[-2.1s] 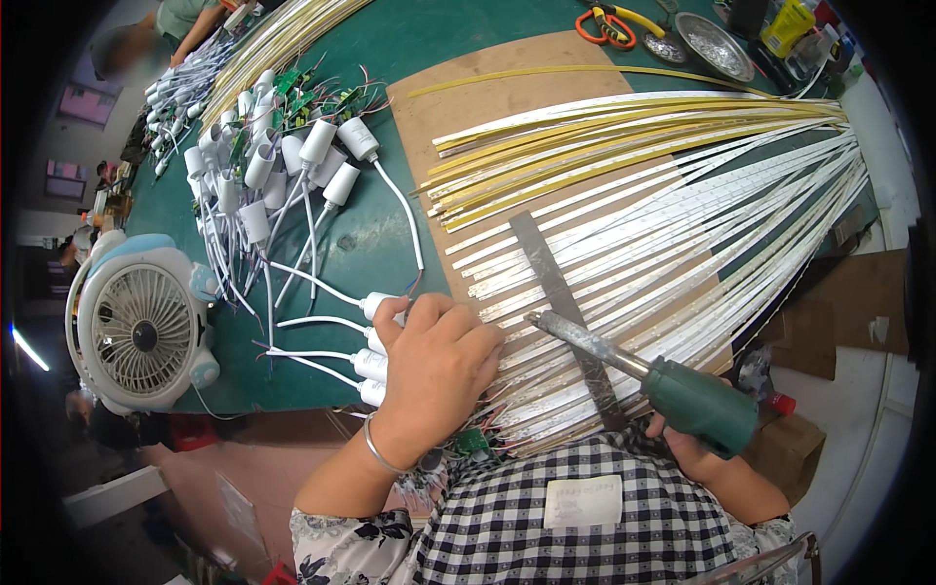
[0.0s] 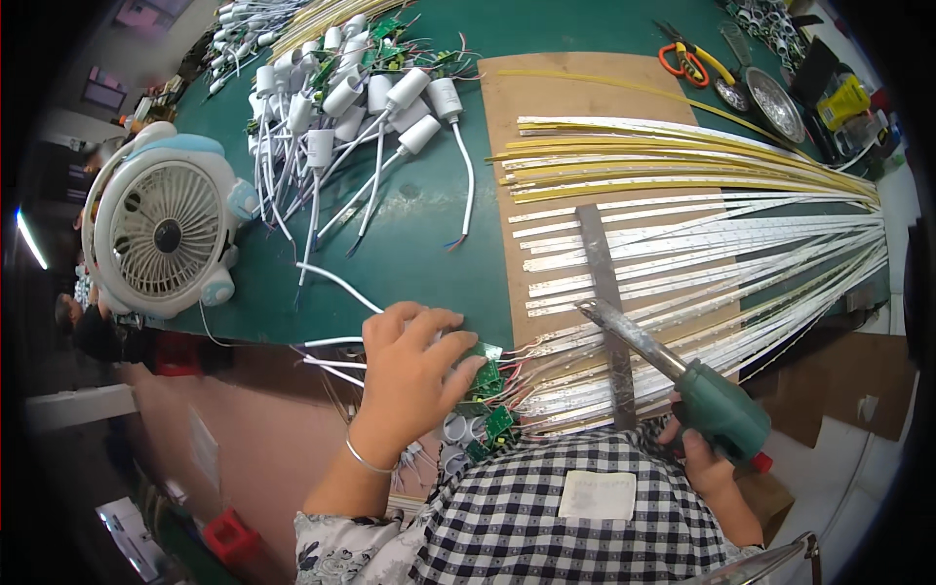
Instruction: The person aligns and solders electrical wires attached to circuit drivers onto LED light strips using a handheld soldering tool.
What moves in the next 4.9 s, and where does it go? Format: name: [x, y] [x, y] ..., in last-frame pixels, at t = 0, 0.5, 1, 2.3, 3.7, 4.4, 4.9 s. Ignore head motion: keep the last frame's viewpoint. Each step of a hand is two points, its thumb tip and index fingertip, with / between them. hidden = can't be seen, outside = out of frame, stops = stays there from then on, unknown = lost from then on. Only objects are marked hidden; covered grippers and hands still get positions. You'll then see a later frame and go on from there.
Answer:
green soldering iron: [693, 386] [707, 373] [702, 365] [688, 375] [650, 392] stops
white socket with driver board: [417, 331] [415, 310] stops
white socket with driver board: [408, 88] [399, 85] [374, 159] [421, 260] stops
white socket with driver board: [420, 135] [420, 135] [357, 227] [374, 237] stops
left hand: [469, 359]/[464, 336] [349, 147]/[375, 99] [315, 227]/[342, 173] [501, 318]/[503, 312] [508, 321]/[508, 320] stops
right hand: [676, 439]/[674, 395] [693, 424]/[697, 377] [687, 417]/[691, 370] [681, 423]/[685, 375] [642, 442]/[642, 409] stops

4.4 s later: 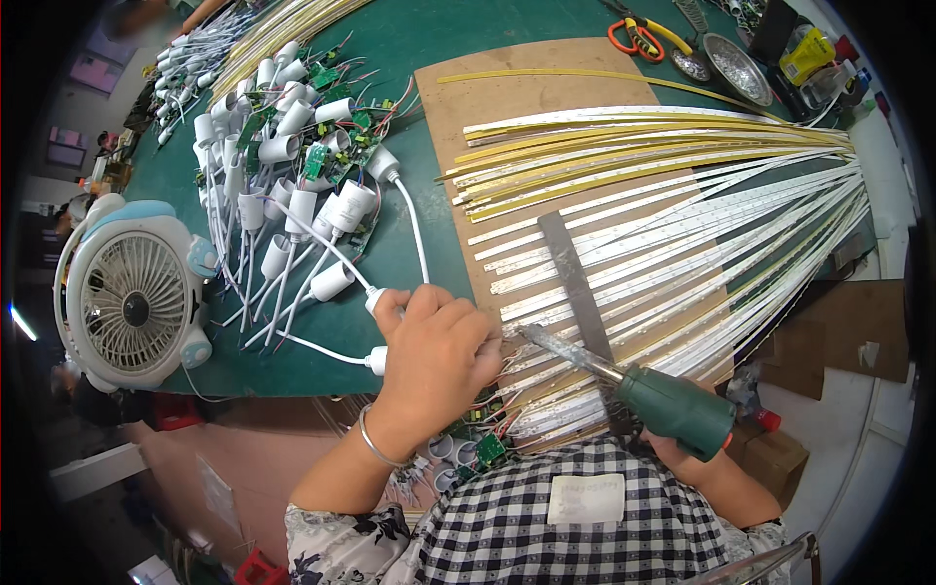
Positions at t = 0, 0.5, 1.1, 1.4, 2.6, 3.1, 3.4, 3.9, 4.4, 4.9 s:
right hand: [641, 440]/[637, 409] [635, 441]/[631, 411] [639, 425]/[637, 404] [638, 426]/[635, 407] [649, 432]/[652, 396] [649, 427]/[648, 401] [651, 425]/[651, 399] stops

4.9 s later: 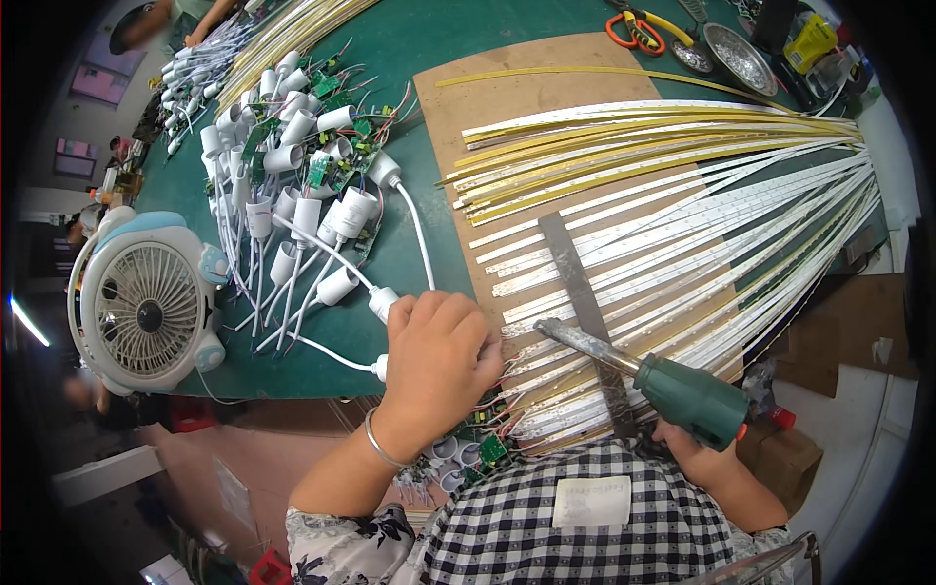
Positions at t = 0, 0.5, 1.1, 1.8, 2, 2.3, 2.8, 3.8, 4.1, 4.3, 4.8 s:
green soldering iron: [657, 379] [640, 394] [664, 397] [668, 390] [668, 390] [666, 389] [682, 377] [687, 368] [681, 371] [687, 369] [677, 377]
white socket with driver board: [383, 304] [380, 305] [380, 304] [381, 305] [383, 305] [381, 304] [395, 330] [381, 370] stops
white socket with driver board: [336, 285] [336, 285] [336, 285] [336, 285] [336, 285] [336, 285] [336, 285] [343, 270] [357, 284] [352, 289] [375, 340]
left hand: [486, 345]/[486, 341] [487, 346]/[485, 345] [490, 345]/[488, 344] [486, 343]/[485, 341] [488, 341]/[486, 341] [474, 351]/[483, 332] [373, 334]/[399, 300] [377, 267]/[375, 246] [413, 271]/[403, 245] [409, 256]/[407, 246] [483, 339]/[486, 335]
right hand: [658, 423]/[660, 396] [644, 442]/[639, 411] [649, 429]/[647, 409] [661, 429]/[659, 412] [666, 427]/[660, 418] [665, 427]/[661, 411] [678, 425]/[669, 381] [679, 426]/[677, 379] [678, 426]/[670, 380] [683, 426]/[675, 382] [669, 431]/[665, 388]

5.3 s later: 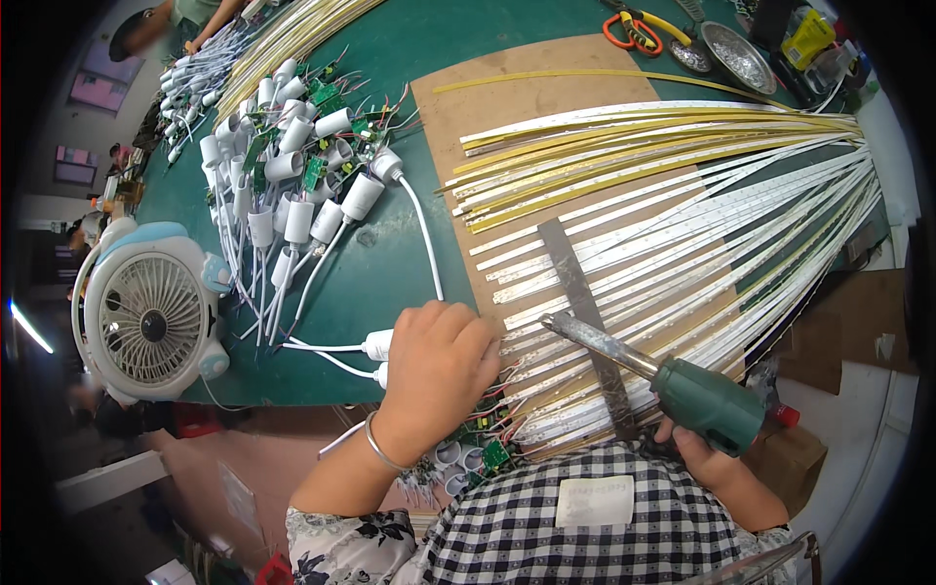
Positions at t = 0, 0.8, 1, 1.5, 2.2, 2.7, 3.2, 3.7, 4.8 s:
green soldering iron: [673, 382] [645, 390] [643, 390] [641, 388] [635, 390] [637, 385] [663, 380] [658, 387] [656, 385]
right hand: [664, 433]/[664, 401] [645, 444]/[641, 418] [644, 441]/[639, 417] [644, 440]/[640, 414] [641, 441]/[637, 415] [641, 439]/[636, 412] [653, 436]/[651, 412] [659, 438]/[659, 406] [663, 429]/[660, 402]

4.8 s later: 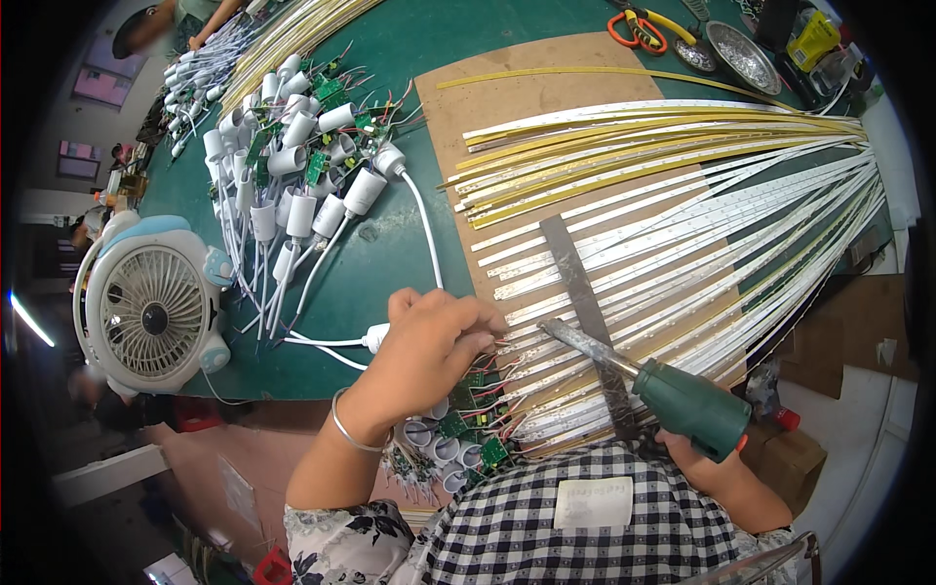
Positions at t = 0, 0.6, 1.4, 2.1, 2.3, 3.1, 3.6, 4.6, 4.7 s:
green soldering iron: [657, 385] [654, 384] [654, 382] [639, 386] [632, 386] [667, 377] [672, 378] [690, 365] [690, 366]
white socket with driver board: [379, 338] [381, 335] [383, 340] [385, 337] [385, 337] [384, 335] [386, 339] [401, 358] [401, 358]
left hand: [484, 344]/[495, 332] [486, 344]/[500, 331] [487, 347]/[491, 342] [491, 344]/[490, 339] [492, 344]/[489, 342] [492, 343]/[490, 339] [491, 347]/[489, 344] [381, 159]/[372, 154] [385, 116]/[369, 116]
right hand: [663, 430]/[660, 402] [654, 439]/[656, 407] [661, 427]/[662, 399] [641, 445]/[641, 410] [639, 440]/[639, 408] [667, 427]/[668, 389] [670, 432]/[676, 385] [686, 416]/[683, 373] [682, 419]/[685, 372]

